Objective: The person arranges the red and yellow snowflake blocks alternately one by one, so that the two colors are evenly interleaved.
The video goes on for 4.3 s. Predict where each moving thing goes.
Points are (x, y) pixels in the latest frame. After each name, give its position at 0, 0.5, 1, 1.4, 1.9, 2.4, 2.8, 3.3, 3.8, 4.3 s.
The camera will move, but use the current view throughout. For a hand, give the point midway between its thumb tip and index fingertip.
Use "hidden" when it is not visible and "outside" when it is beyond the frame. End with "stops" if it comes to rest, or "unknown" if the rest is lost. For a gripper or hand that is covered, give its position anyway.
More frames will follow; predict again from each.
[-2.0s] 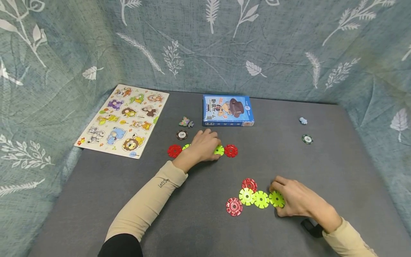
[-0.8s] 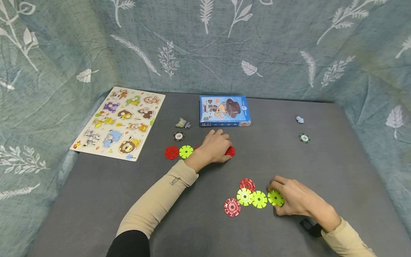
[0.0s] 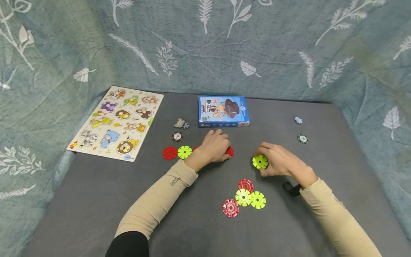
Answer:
yellow snowflake block: (260, 162) (244, 151) stops
right hand: (248, 163) (232, 152) (229, 151) (229, 151) (228, 151) (228, 152) (228, 151) (229, 153) (226, 176) (221, 208)

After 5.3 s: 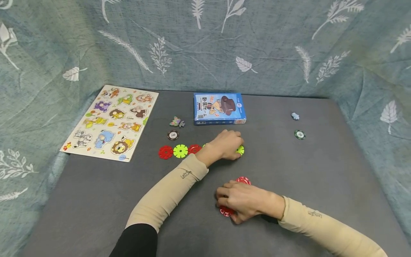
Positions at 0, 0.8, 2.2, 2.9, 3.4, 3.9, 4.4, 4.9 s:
red snowflake block: (227, 211) (245, 184) (251, 151) stops
right hand: (218, 208) (236, 184) (238, 151) (237, 150) (240, 153) (236, 172) (230, 195) (229, 198)

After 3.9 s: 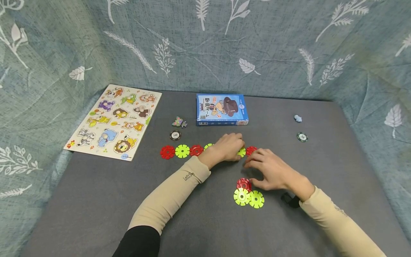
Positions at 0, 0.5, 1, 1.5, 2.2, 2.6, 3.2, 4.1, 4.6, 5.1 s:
yellow snowflake block: (241, 196) (241, 196) (241, 199) (241, 200) (257, 184) (271, 169) (271, 152) (266, 153) stops
left hand: (233, 152) (233, 152) (233, 153) (233, 153) (234, 151) (244, 152) stops
right hand: (238, 173) (231, 196) (230, 199) (230, 199) (245, 184) (258, 170) (259, 152) (255, 153) stops

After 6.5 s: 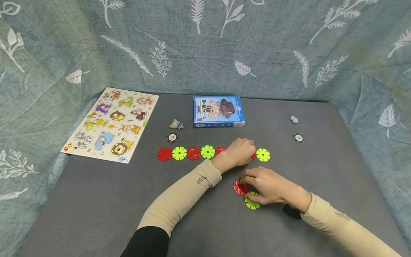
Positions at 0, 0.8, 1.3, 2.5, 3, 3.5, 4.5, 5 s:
red snowflake block: (240, 188) (239, 192) (241, 191) (280, 155) (277, 154) stops
right hand: (234, 188) (228, 190) (231, 190) (267, 156) (264, 155) (263, 155) (251, 179) (241, 201)

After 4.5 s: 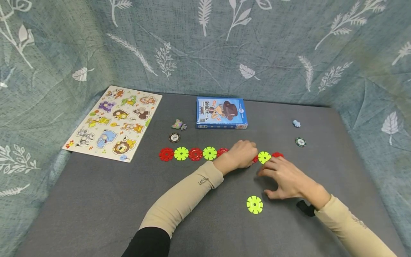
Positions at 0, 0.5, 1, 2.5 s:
yellow snowflake block: (255, 205) (255, 205) (255, 208) (294, 161)
right hand: (252, 182) (243, 204) (246, 207) (281, 161)

